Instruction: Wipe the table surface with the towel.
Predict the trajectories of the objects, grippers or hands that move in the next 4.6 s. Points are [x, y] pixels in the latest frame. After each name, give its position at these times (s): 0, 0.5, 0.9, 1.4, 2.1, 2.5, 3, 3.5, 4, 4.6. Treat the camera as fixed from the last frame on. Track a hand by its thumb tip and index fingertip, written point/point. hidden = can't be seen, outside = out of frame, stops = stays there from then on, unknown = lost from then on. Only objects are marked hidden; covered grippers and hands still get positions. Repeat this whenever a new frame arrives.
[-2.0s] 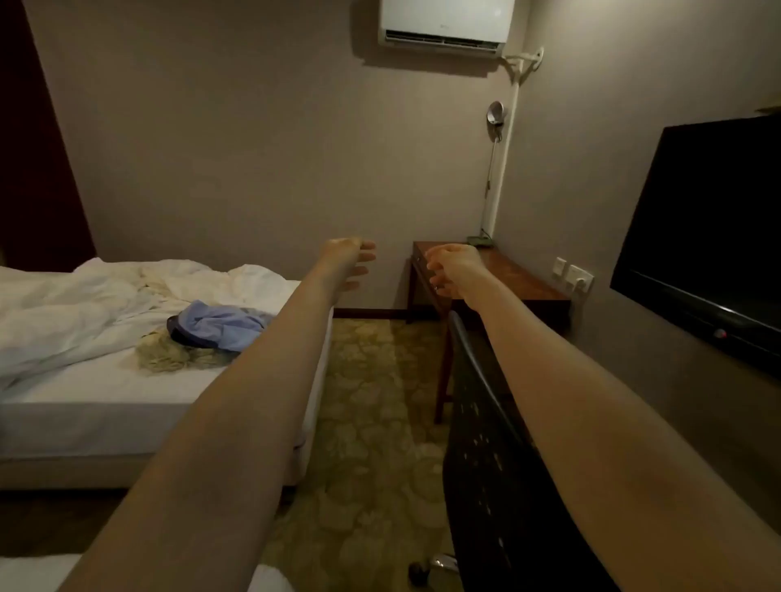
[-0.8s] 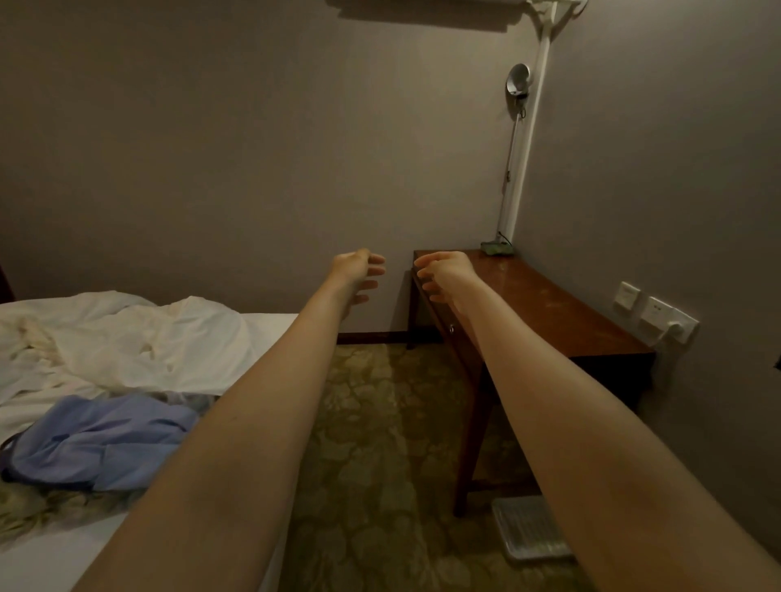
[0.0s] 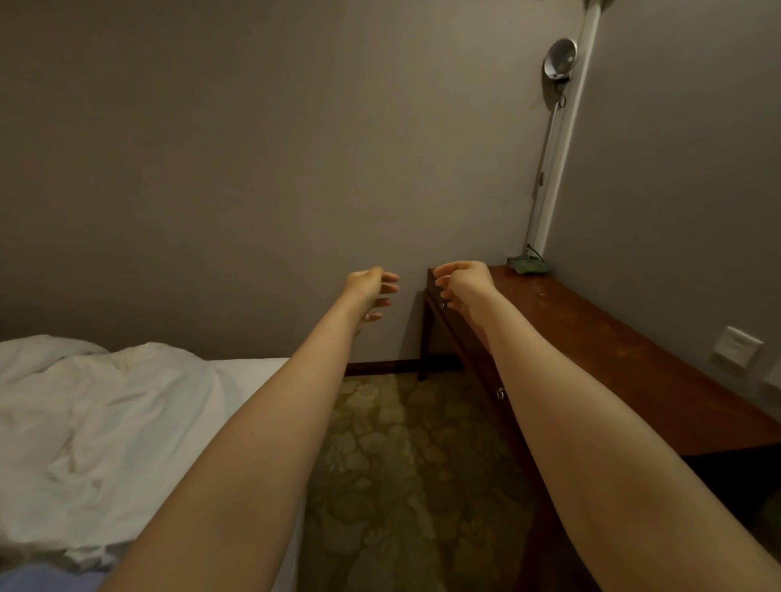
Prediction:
green-gray striped towel: [528, 265] [528, 265] [528, 265] [528, 265] [528, 265] [528, 265] [526, 267] [531, 279] [542, 290] [539, 294]
left hand: [380, 272]/[399, 279] [405, 222]/[419, 224] [417, 215]/[426, 217] [422, 203]/[427, 206] [479, 209]/[484, 212] [504, 222]/[506, 223] [519, 251]/[519, 250] [522, 262]/[519, 260] [533, 270]/[542, 261] [537, 277]/[546, 272]
right hand: [456, 283]/[434, 277] [454, 242]/[444, 238] [453, 237]/[445, 233] [451, 223]/[444, 219] [503, 233]/[500, 230] [524, 248]/[520, 247] [533, 266]/[529, 264] [535, 270]/[537, 273] [552, 274]/[565, 275] [542, 275]/[551, 275]

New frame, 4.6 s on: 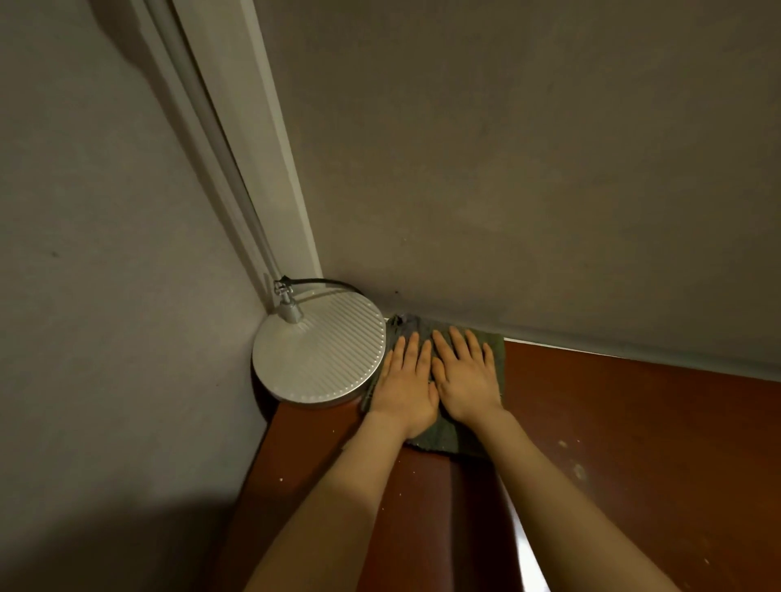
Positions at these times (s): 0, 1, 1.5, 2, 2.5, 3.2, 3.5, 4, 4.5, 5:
green-gray striped towel: [436, 386] [332, 525] [309, 501] [392, 480] [590, 482] [412, 499] [347, 528] outside outside outside
left hand: [432, 374]/[425, 332] [322, 515]/[302, 453] [298, 515]/[286, 433] [392, 474]/[371, 417] [604, 483]/[589, 419] [405, 502]/[403, 442] [329, 531]/[331, 468] outside/[275, 561] outside outside
right hand: [435, 355]/[436, 325] [320, 518]/[312, 444] [298, 483]/[298, 426] [394, 452]/[387, 410] [613, 463]/[607, 418] [411, 481]/[419, 431] [337, 511]/[349, 457] outside/[294, 549] outside outside

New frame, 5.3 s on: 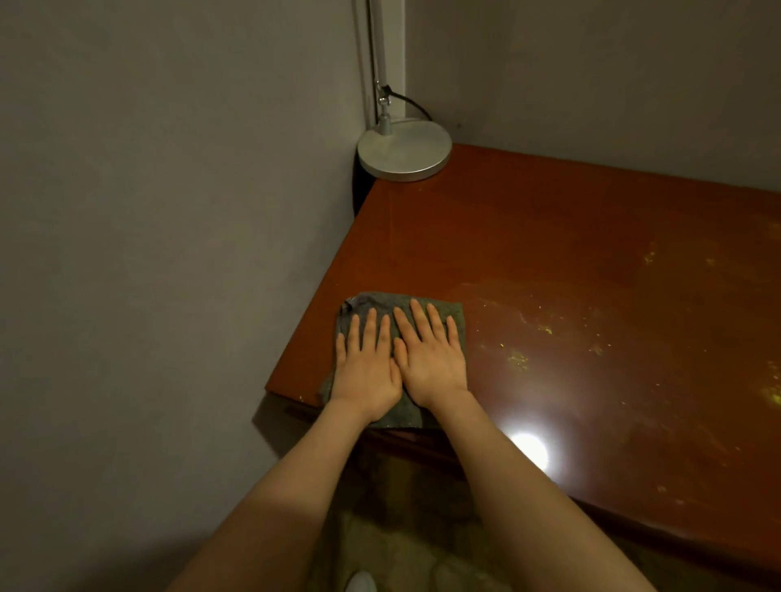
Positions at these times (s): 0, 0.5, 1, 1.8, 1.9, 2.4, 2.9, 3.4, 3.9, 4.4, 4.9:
green-gray striped towel: [397, 360] [593, 391] [602, 391] [585, 384] [588, 378] [580, 362] [532, 347] [461, 334] [296, 332] [310, 346] [486, 391]
left hand: [394, 351]/[383, 310] [594, 381]/[586, 333] [584, 374]/[546, 329] [571, 381]/[523, 339] [563, 368]/[501, 321] [562, 306]/[594, 326] [472, 300]/[514, 318] [414, 289]/[454, 300] [284, 293]/[284, 296] [317, 346]/[292, 322] [480, 417]/[482, 368]
right hand: [397, 335]/[398, 302] [598, 365]/[603, 331] [629, 379]/[667, 353] [619, 351]/[630, 328] [621, 344]/[638, 321] [580, 321]/[589, 286] [584, 322]/[544, 335] [485, 313]/[485, 306] [344, 352]/[326, 353] [397, 340]/[379, 337] [539, 382]/[525, 368]

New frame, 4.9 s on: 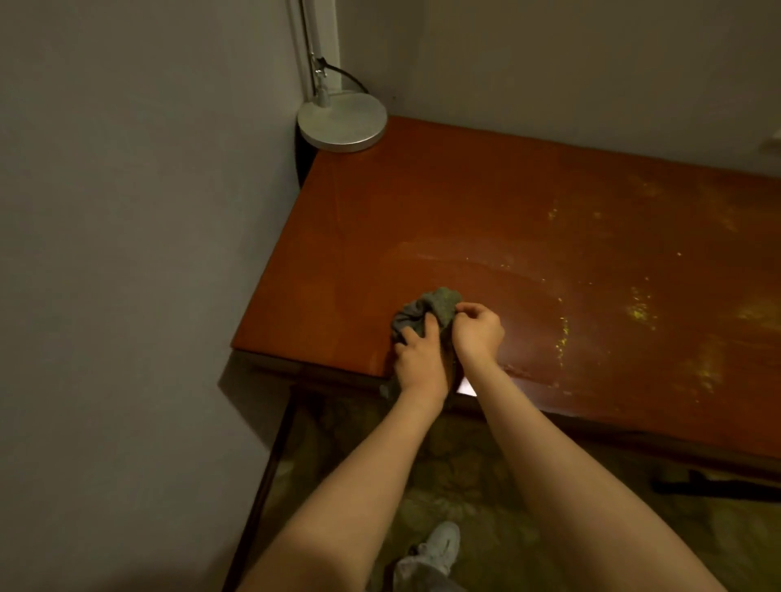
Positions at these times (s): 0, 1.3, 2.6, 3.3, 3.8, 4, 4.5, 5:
green-gray striped towel: [425, 327] [288, 275] [599, 313] [414, 210] [389, 235] [423, 236] [590, 266] [645, 283]
left hand: [420, 348]/[420, 310] [279, 244]/[268, 242] [597, 280]/[579, 270] [411, 185]/[406, 184] [382, 203]/[372, 204] [418, 203]/[407, 203] [596, 239]/[580, 242] [647, 247]/[625, 242]
right hand: [465, 315]/[454, 306] [263, 292]/[284, 248] [581, 328]/[604, 290] [402, 243]/[423, 195] [374, 250]/[393, 211] [408, 250]/[427, 213] [574, 282]/[601, 250] [631, 297]/[653, 261]

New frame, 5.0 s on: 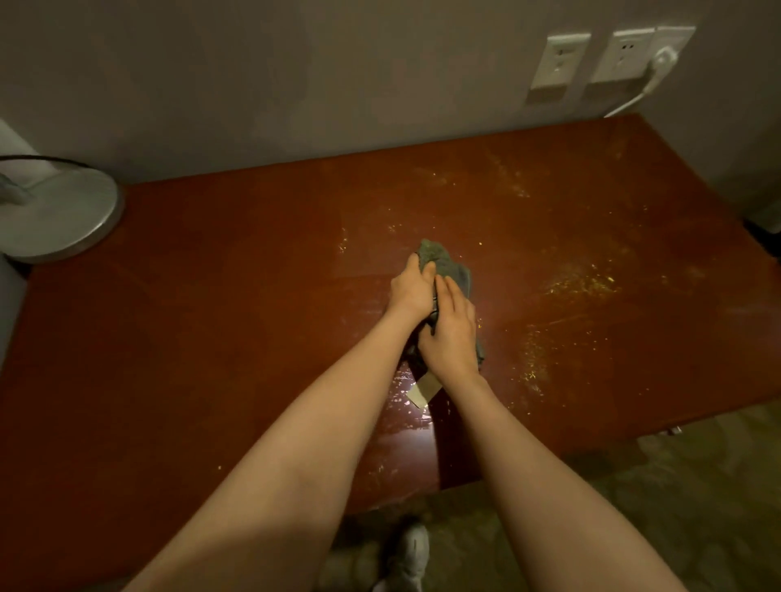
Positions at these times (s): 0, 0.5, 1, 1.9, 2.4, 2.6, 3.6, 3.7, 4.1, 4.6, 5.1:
green-gray striped towel: [443, 299] [234, 324] [116, 468] [354, 431] [492, 393] [449, 400] [453, 370] [485, 364] [496, 374] [285, 408] [134, 456]
left hand: [429, 262]/[416, 256] [221, 290]/[221, 284] [102, 429]/[104, 415] [334, 399]/[314, 385] [476, 363]/[455, 353] [426, 364]/[407, 353] [442, 340]/[429, 341] [477, 333]/[464, 334] [481, 342]/[466, 339] [257, 376]/[240, 364] [84, 432]/[79, 425]
right hand: [432, 323]/[441, 274] [228, 371]/[230, 303] [78, 532]/[97, 451] [352, 482]/[349, 413] [492, 429]/[490, 372] [446, 438]/[442, 375] [450, 404]/[453, 350] [481, 392]/[484, 342] [475, 394]/[486, 350] [269, 442]/[279, 382] [102, 502]/[112, 435]

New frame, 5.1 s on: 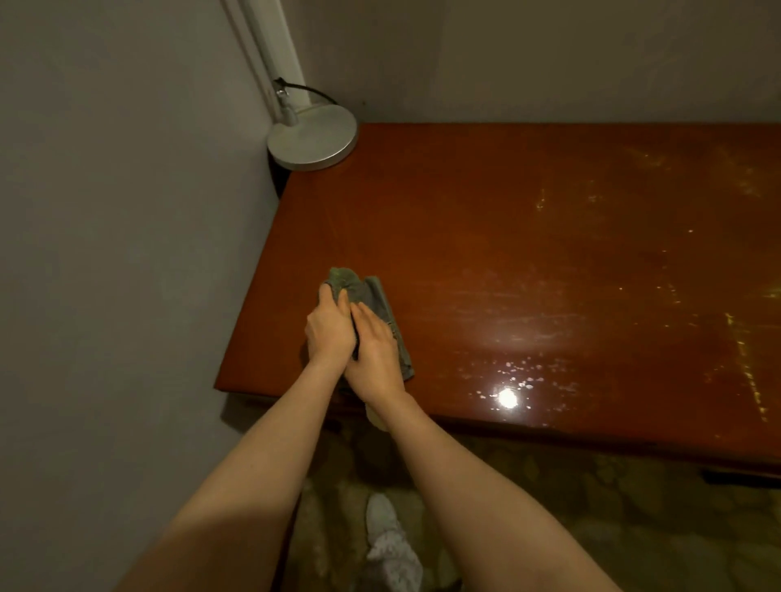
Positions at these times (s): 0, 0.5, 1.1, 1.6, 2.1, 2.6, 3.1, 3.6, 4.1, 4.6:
green-gray striped towel: [361, 320] [425, 304] [664, 285] [714, 271] [533, 221] [487, 210] [494, 202] [647, 211] [749, 227] [624, 163]
left hand: [340, 289]/[327, 287] [410, 271]/[394, 266] [665, 247]/[642, 253] [713, 230]/[686, 231] [528, 187]/[506, 185] [476, 177]/[462, 182] [485, 168]/[469, 169] [646, 173]/[627, 173] [753, 187]/[730, 191] [632, 128]/[612, 135]
right hand: [339, 343]/[352, 299] [415, 326]/[422, 280] [650, 305]/[667, 263] [691, 286]/[714, 246] [522, 240]/[534, 201] [474, 227]/[483, 190] [480, 212]/[492, 180] [629, 216]/[651, 186] [721, 235]/[750, 204] [600, 184]/[627, 153]

